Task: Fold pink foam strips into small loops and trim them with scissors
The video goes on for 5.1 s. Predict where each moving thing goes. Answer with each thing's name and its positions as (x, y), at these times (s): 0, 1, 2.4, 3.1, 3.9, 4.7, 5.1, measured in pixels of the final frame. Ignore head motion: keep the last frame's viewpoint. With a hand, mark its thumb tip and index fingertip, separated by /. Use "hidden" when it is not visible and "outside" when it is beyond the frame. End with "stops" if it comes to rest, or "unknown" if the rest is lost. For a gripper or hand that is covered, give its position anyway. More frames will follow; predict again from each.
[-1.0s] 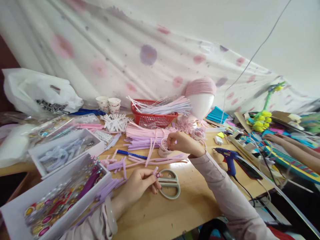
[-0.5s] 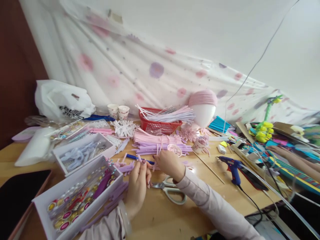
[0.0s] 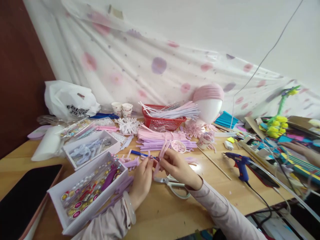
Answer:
pink foam strips: (161, 159) (176, 166) (174, 167) (175, 166) (174, 166) (158, 158) (157, 158)
left hand: (154, 158)/(154, 168) (173, 185)/(171, 189) (171, 186)/(167, 191) (173, 185)/(171, 192) (173, 186)/(173, 189) (167, 167)/(168, 167) (165, 166)/(167, 168)
right hand: (159, 158)/(159, 161) (168, 174)/(172, 172) (167, 178)/(171, 174) (166, 172)/(172, 170) (164, 172)/(172, 182) (157, 180)/(168, 173) (160, 177)/(170, 174)

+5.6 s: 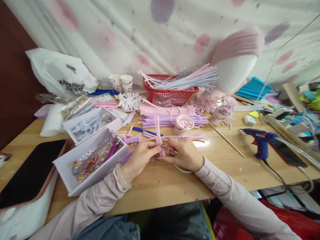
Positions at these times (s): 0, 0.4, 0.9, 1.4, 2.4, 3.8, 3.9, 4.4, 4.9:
pink foam strips: (159, 137) (159, 136) (157, 134) (156, 135) (166, 151) (157, 140) (152, 136) (156, 137) (150, 136)
scissors with pale handles: (181, 167) (181, 167) (179, 159) (207, 160) (192, 163) (192, 161) (189, 163) (186, 166) (186, 166)
left hand: (167, 146)/(170, 147) (167, 147)/(170, 147) (166, 144)/(166, 146) (164, 148)/(165, 150) (170, 163)/(169, 169) (162, 144)/(164, 151) (156, 136)/(160, 143) (157, 137)/(159, 142) (154, 135)/(157, 133)
right hand: (160, 156)/(172, 152) (160, 157)/(173, 152) (185, 164)/(179, 157) (212, 169)/(215, 167) (191, 181)/(187, 163) (190, 166)/(198, 163) (193, 169)/(198, 167) (165, 138)/(167, 139) (169, 138)/(169, 139)

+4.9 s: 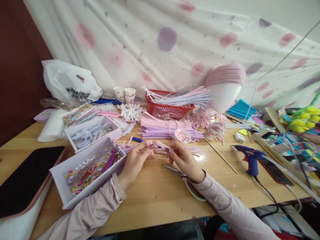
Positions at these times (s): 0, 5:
pink foam strips: (150, 147) (156, 160)
left hand: (155, 146)/(157, 144) (157, 164)/(157, 166)

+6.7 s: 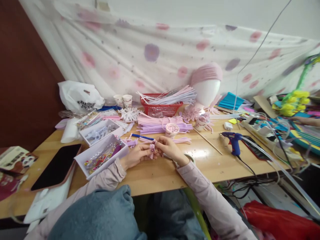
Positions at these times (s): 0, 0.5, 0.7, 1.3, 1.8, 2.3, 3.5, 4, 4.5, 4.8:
pink foam strips: (152, 150) (153, 149) (157, 149) (157, 147) (153, 144) (155, 146) (163, 141) (162, 145) (158, 141) (159, 142)
left hand: (155, 152)/(156, 155) (154, 148)/(156, 151) (159, 149)/(161, 152) (157, 148)/(159, 150) (156, 146)/(158, 149) (157, 146)/(159, 151) (163, 142)/(167, 144) (164, 146)/(165, 152) (161, 143)/(164, 144) (163, 145)/(166, 145)
right hand: (153, 142)/(156, 146) (165, 133)/(166, 141) (161, 139)/(162, 143) (162, 140)/(167, 144) (177, 120)/(182, 124) (175, 123)/(183, 126) (168, 129)/(162, 130) (161, 136)/(154, 138) (158, 154)/(164, 130) (157, 153)/(162, 130)

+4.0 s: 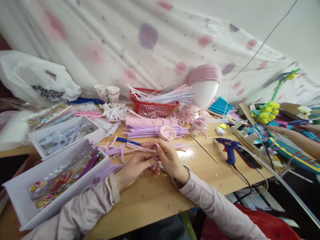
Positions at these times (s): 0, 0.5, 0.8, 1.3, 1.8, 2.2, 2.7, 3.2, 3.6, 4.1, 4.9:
pink foam strips: (157, 157) (152, 151) (154, 152) (152, 152) (155, 152) (157, 159) (158, 160) (158, 160) (157, 166) stops
left hand: (160, 159)/(161, 166) (156, 154)/(160, 154) (159, 157)/(162, 156) (159, 157)/(161, 158) (160, 160)/(163, 161) (159, 167)/(159, 173) (161, 168)/(162, 172) (161, 168)/(160, 174) (162, 172)/(163, 173) (159, 172)/(159, 172) (157, 171)/(158, 173)
right hand: (156, 145)/(147, 146) (151, 169)/(162, 137) (150, 167)/(159, 137) (152, 163)/(159, 138) (154, 162)/(158, 138) (160, 151)/(162, 154) (161, 150)/(167, 155) (157, 150)/(160, 159) (155, 153)/(160, 165) (157, 152)/(158, 159) (156, 152)/(162, 161)

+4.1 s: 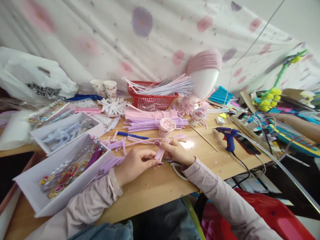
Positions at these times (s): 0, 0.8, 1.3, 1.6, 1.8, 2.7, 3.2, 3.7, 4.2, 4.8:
pink foam strips: (159, 155) (160, 155) (161, 155) (161, 155) (161, 155) (158, 156) (158, 155) (152, 145) (153, 145) (148, 140)
left hand: (160, 161)/(161, 162) (159, 161)/(160, 162) (160, 163)/(159, 164) (160, 164)/(159, 165) (161, 159)/(164, 161) (162, 159)/(163, 163) (162, 159)/(163, 162) (160, 150)/(163, 150) (159, 151)/(164, 150) (153, 146)/(155, 146)
right hand: (158, 143)/(159, 150) (157, 143)/(163, 151) (157, 145)/(166, 154) (157, 145)/(164, 153) (156, 146)/(164, 156) (158, 143)/(163, 158) (155, 146)/(160, 158) (150, 159)/(162, 151) (150, 160)/(161, 152) (179, 158)/(177, 160)

